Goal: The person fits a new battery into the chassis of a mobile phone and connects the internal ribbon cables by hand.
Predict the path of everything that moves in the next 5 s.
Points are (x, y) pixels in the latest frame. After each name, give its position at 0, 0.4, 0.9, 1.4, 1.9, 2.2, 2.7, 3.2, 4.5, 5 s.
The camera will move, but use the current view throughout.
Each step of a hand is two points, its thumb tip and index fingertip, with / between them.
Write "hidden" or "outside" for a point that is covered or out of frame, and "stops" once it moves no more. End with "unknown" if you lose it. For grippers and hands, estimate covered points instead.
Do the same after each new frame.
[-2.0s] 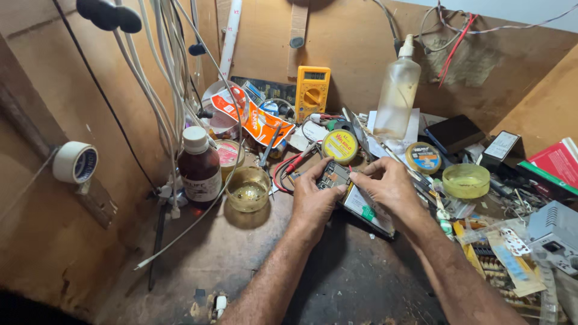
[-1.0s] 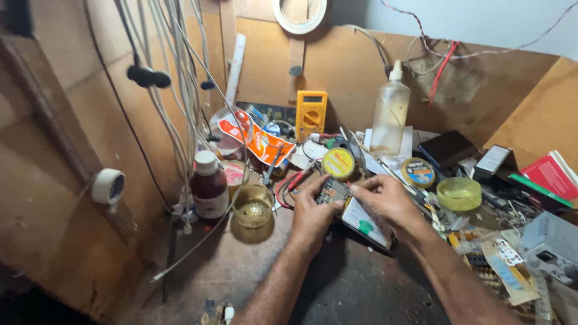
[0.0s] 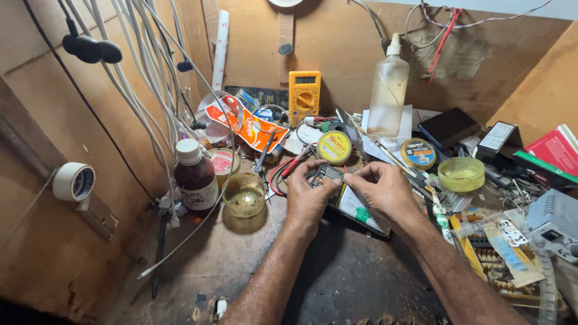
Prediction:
right hand: (347, 178)/(354, 181) (346, 180)/(353, 182) (346, 181)/(352, 183) (346, 182)/(351, 183) (381, 173)/(380, 174) (368, 193)/(368, 189) (348, 181)/(351, 177) stops

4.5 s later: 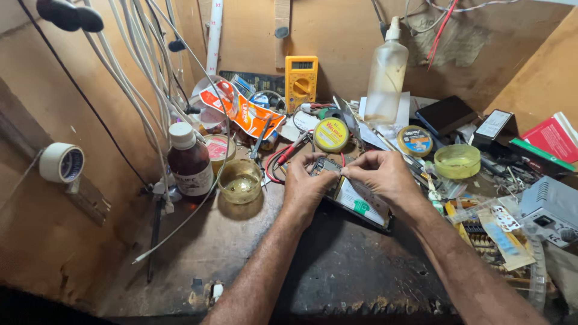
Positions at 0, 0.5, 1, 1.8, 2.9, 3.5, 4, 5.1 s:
opened phone chassis: (350, 193) (350, 191) (350, 190) (351, 190) (351, 189) (352, 179) stops
white phone battery with green sticker: (361, 200) (360, 198) (360, 196) (359, 197) (360, 192) (361, 181) (369, 181) (364, 182)
left hand: (337, 175)/(323, 156) (336, 170)/(320, 154) (335, 170)/(322, 154) (335, 170)/(322, 153) (330, 168)/(319, 151) (327, 161)/(320, 144) (347, 176)/(335, 147) (343, 174)/(332, 146)
right hand: (347, 173)/(348, 172) (345, 170)/(345, 168) (347, 165)/(346, 168) (342, 167)/(346, 168) (364, 154)/(362, 158) (382, 181)/(381, 169) (391, 174)/(385, 167) (386, 182)/(382, 167)

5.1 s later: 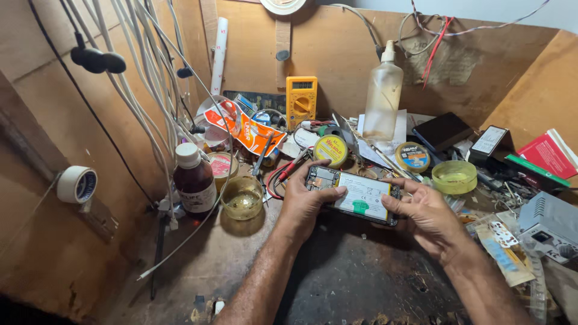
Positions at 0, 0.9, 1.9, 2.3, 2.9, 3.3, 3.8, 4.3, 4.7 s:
opened phone chassis: (354, 195) (341, 189) (333, 186) (343, 189) (343, 187) (342, 180) (333, 181) (336, 181) (339, 183)
white phone battery with green sticker: (363, 197) (345, 196) (340, 193) (374, 175) (406, 164) (367, 166) (339, 171) (343, 180) (341, 187)
left hand: (343, 189)/(331, 162) (320, 170)/(334, 165) (319, 171)/(331, 171) (319, 170)/(333, 169) (331, 181)/(334, 166) (322, 169)/(331, 166) (306, 158)/(341, 156) (309, 157)/(351, 160) (311, 159)/(352, 165)
right hand: (385, 197)/(381, 182) (365, 201)/(372, 181) (344, 210)/(345, 175) (383, 175)/(386, 167) (421, 160)/(394, 150) (384, 166)/(380, 152) (358, 171)/(352, 164) (361, 170)/(359, 157) (356, 174)/(356, 162)

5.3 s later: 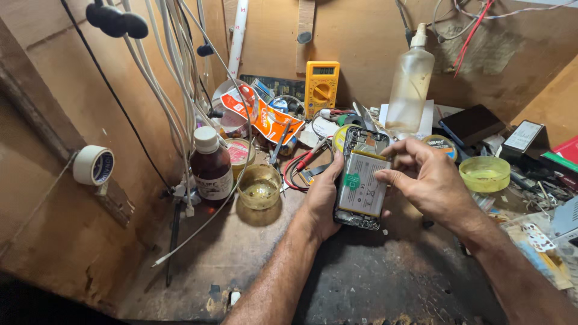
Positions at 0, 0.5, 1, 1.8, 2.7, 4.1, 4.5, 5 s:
opened phone chassis: (362, 179) (365, 183) (363, 184) (368, 188) (365, 187) (365, 187) (368, 190) (367, 193)
white phone battery with green sticker: (363, 184) (365, 188) (362, 189) (368, 194) (365, 193) (364, 194) (368, 197) (367, 198)
left hand: (336, 151)/(377, 158) (340, 153)/(378, 164) (339, 155)/(378, 163) (362, 172)/(371, 168) (358, 171)/(364, 165) (367, 179)/(368, 169) (372, 181)/(371, 170) (370, 183)/(367, 170)
right hand: (381, 175)/(382, 157) (379, 181)/(384, 166) (373, 185)/(385, 165) (378, 187)/(392, 171) (384, 185)/(380, 180) (380, 185)/(381, 182) (392, 178)/(386, 176) (386, 162)/(385, 165)

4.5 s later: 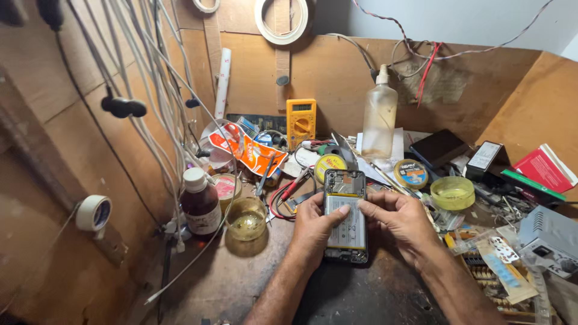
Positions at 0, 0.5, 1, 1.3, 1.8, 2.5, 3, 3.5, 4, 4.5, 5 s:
opened phone chassis: (345, 216) (344, 218) (344, 220) (344, 220) (344, 224) (341, 215) (346, 215) (358, 190) (346, 197) (351, 203) (348, 206)
left hand: (346, 208)/(346, 197) (345, 209)/(343, 197) (346, 212)/(344, 199) (345, 211)/(344, 199) (346, 208)/(346, 200) (340, 199)/(335, 189) (343, 199)/(343, 192) (342, 190)/(350, 192) (324, 195)/(332, 197) (336, 194)/(339, 199) (341, 201)/(339, 200)
right hand: (365, 203)/(361, 201) (359, 188)/(360, 191) (358, 194)/(361, 195) (358, 196)/(363, 193) (357, 198)/(365, 189) (351, 209)/(352, 208) (354, 212)/(352, 211) (358, 201)/(366, 199) (362, 200)/(366, 191) (363, 208)/(361, 208) (361, 210)/(359, 210)

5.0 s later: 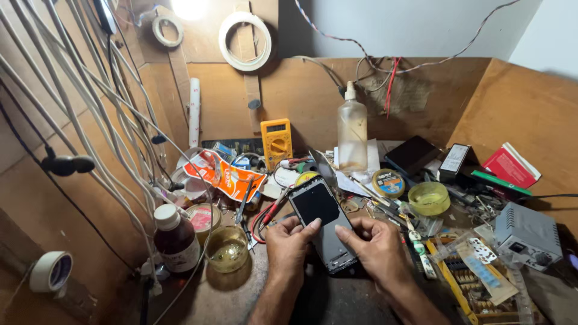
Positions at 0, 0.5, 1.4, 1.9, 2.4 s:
opened phone chassis: (326, 225) (313, 218) (330, 227) (353, 208) (392, 159)
white phone battery with green sticker: hidden (322, 220) (333, 233) (353, 211) (391, 162)
left hand: (318, 221)/(317, 219) (313, 216)/(315, 220) (320, 222)/(324, 215) (326, 218)/(321, 205) (329, 225)/(324, 213)
right hand: (338, 228)/(336, 227) (324, 247)/(322, 227) (345, 226)/(344, 225) (372, 213)/(373, 214) (398, 157)/(403, 163)

